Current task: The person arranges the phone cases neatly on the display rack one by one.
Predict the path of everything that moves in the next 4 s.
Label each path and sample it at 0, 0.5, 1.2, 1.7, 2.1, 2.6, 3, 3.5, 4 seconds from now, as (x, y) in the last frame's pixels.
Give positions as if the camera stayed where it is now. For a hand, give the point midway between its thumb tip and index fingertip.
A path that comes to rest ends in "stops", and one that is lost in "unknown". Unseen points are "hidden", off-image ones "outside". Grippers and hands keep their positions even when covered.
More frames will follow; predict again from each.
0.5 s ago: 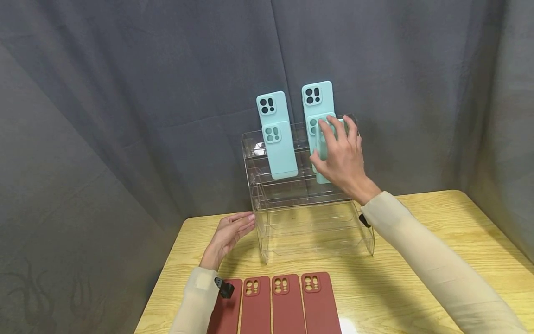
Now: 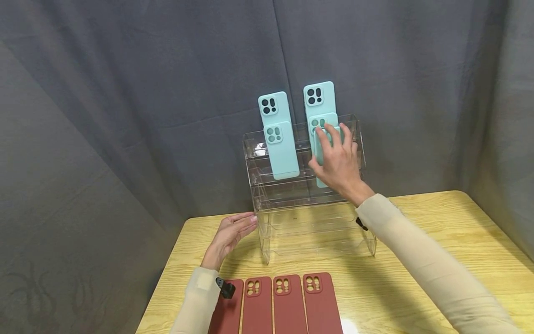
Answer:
light blue phone case: (328, 157) (328, 168) stops
right hand: (314, 144) (312, 155) (312, 159) (312, 158) (306, 175) (302, 245) (303, 275) (303, 285) (303, 285)

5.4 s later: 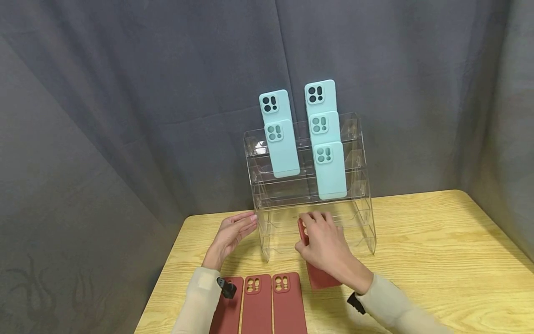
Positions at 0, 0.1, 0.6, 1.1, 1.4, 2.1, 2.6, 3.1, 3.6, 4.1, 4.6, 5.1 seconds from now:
red phone case: (320, 252) (317, 241) (301, 193) (289, 172) (287, 170) (286, 176) stops
left hand: (256, 212) (256, 213) (256, 213) (256, 213) (256, 213) (256, 213) (256, 213) (256, 213) (256, 213) (255, 214) (255, 235) (264, 259)
right hand: (300, 225) (298, 214) (288, 172) (276, 155) (274, 154) (272, 160) (273, 163) (274, 163) (294, 163) (332, 158) (363, 163) (369, 170)

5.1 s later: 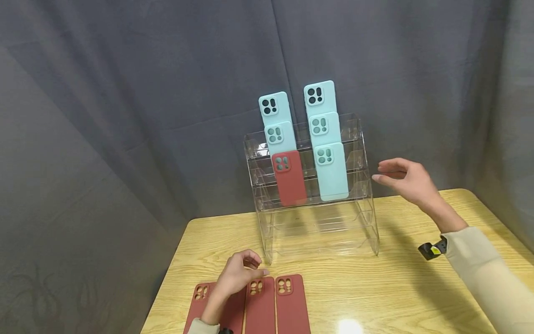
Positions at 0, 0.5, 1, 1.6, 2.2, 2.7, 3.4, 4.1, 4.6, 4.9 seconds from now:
left hand: (266, 262) (278, 269) (288, 281) (291, 283) (295, 283) (299, 283) (303, 283) (307, 282) (307, 285) (311, 277)
right hand: (370, 171) (373, 175) (372, 179) (365, 182) stops

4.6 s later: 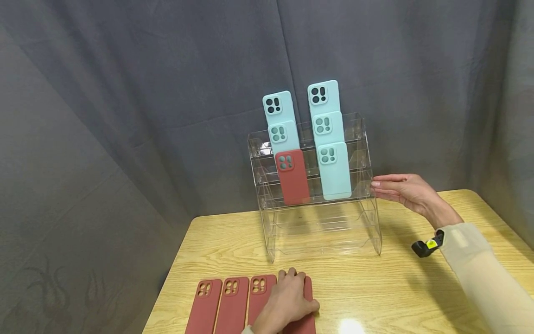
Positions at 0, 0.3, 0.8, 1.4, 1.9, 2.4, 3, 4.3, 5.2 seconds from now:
red phone case: (299, 311) (302, 306) (312, 286) (325, 243) (332, 206) (335, 190) (338, 196) stops
left hand: (309, 283) (313, 276) (321, 254) (331, 218) (338, 186) (342, 170) (346, 177) (321, 201) (267, 272)

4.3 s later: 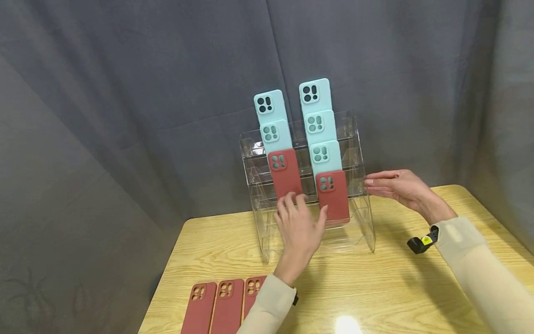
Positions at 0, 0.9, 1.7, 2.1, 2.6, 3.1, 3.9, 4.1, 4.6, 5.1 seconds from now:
red phone case: (258, 313) (258, 313) (259, 312) (261, 312) (261, 312) (261, 312) (265, 310) (268, 305) (278, 281) (288, 248)
left hand: (314, 200) (262, 273) (271, 280) (275, 281) (276, 284) (274, 282) (279, 280) (281, 274) (291, 251) (300, 223)

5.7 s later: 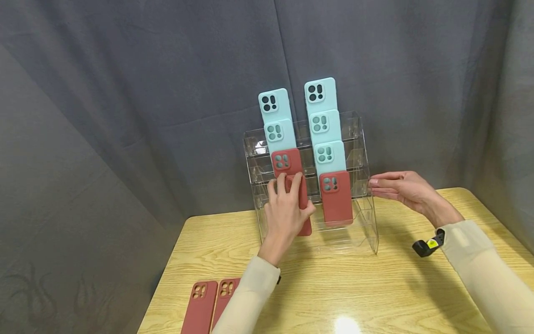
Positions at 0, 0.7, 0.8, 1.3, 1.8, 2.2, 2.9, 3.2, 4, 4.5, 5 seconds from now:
left hand: (304, 185) (303, 179) (303, 179) (305, 186) (304, 186) (293, 196) (255, 230) (243, 241) (242, 280) (245, 286) (247, 286)

